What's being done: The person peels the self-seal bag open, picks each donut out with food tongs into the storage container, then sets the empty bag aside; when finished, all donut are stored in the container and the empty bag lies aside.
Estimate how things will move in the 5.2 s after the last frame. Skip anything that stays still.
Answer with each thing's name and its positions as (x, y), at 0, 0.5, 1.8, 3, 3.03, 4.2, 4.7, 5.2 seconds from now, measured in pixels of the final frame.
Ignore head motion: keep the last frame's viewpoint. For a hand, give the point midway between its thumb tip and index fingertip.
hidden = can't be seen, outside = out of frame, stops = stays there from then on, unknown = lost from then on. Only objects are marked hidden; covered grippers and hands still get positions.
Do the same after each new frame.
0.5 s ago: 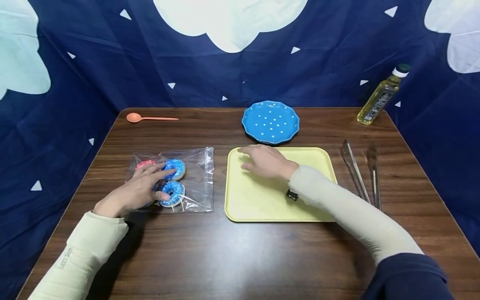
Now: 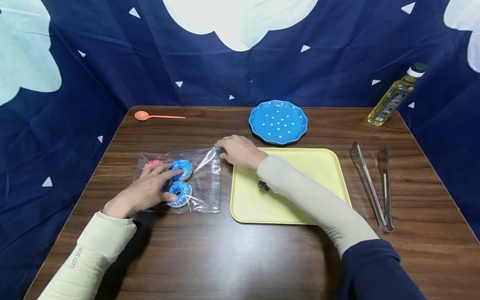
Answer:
left hand: (174, 185) (174, 185) (174, 185) (171, 184) (172, 183) (171, 183) (178, 176) (179, 178)
right hand: (211, 151) (208, 152) (218, 156) (213, 184) (212, 186) (217, 205) (258, 212) (314, 206)

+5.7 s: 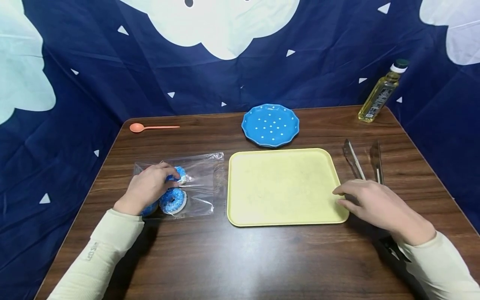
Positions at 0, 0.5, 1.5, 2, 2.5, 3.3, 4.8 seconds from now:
metal food tongs: (369, 173) (369, 176) (367, 174) (348, 158) (296, 162) (244, 173) (204, 173)
left hand: (171, 182) (168, 180) (169, 179) (166, 174) (163, 171) (157, 173) (159, 174)
right hand: (331, 198) (363, 183) (369, 191) (355, 171) (308, 171) (262, 176) (214, 173)

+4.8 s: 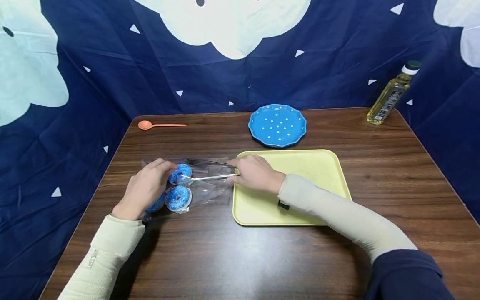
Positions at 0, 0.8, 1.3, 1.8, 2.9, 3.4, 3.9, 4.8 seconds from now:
metal food tongs: (211, 171) (206, 171) (214, 168) (225, 169) (264, 171) (290, 170) (304, 168) (309, 168)
blue frosted donut with tan base: (181, 174) (180, 173) (185, 168) (196, 169) (230, 168) (255, 164) (269, 161) (274, 161)
right hand: (220, 172) (222, 172) (228, 171) (240, 171) (279, 177) (302, 178) (317, 178) (321, 175)

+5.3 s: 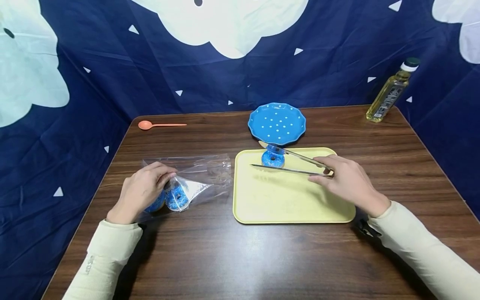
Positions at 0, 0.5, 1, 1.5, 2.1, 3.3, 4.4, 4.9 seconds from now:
metal food tongs: (293, 163) (268, 166) (246, 171) (229, 181) (216, 183) (223, 182) (240, 179) (258, 179)
blue sprinkled donut with white base: (178, 198) (178, 198) (178, 198) (178, 198) (178, 198) (187, 193) (205, 185) (219, 182)
right hand: (305, 170) (281, 171) (260, 174) (243, 182) (232, 182) (236, 179) (249, 179) (267, 180)

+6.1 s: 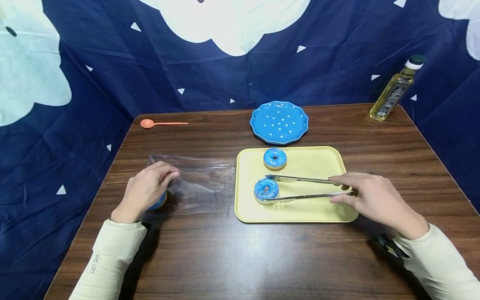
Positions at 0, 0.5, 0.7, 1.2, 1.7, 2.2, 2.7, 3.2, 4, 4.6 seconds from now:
metal food tongs: (309, 188) (329, 183) (338, 181) (353, 169) (357, 168) (359, 165) (337, 163) (299, 163) (244, 173) (216, 174)
blue sprinkled donut with white base: (266, 190) (286, 182) (294, 178) (310, 160) (313, 158) stops
right hand: (324, 190) (347, 189) (356, 187) (369, 175) (372, 175) (374, 174) (351, 170) (313, 170) (260, 173) (227, 176)

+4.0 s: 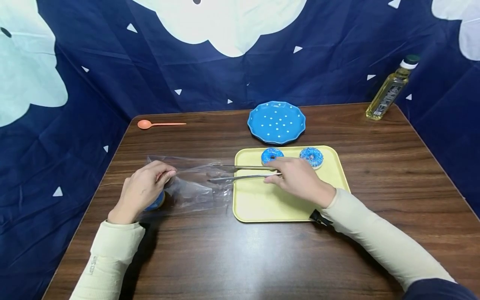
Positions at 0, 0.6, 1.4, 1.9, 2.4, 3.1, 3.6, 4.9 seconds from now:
metal food tongs: (241, 172) (214, 174) (196, 172) (206, 173) (218, 174) (216, 174) (243, 176) (310, 193)
pink sprinkled donut: hidden hidden hidden (173, 176) (189, 176) (191, 178) (212, 176) (268, 190)
right hand: (258, 173) (224, 176) (202, 173) (218, 174) (232, 175) (228, 174) (255, 177) (325, 197)

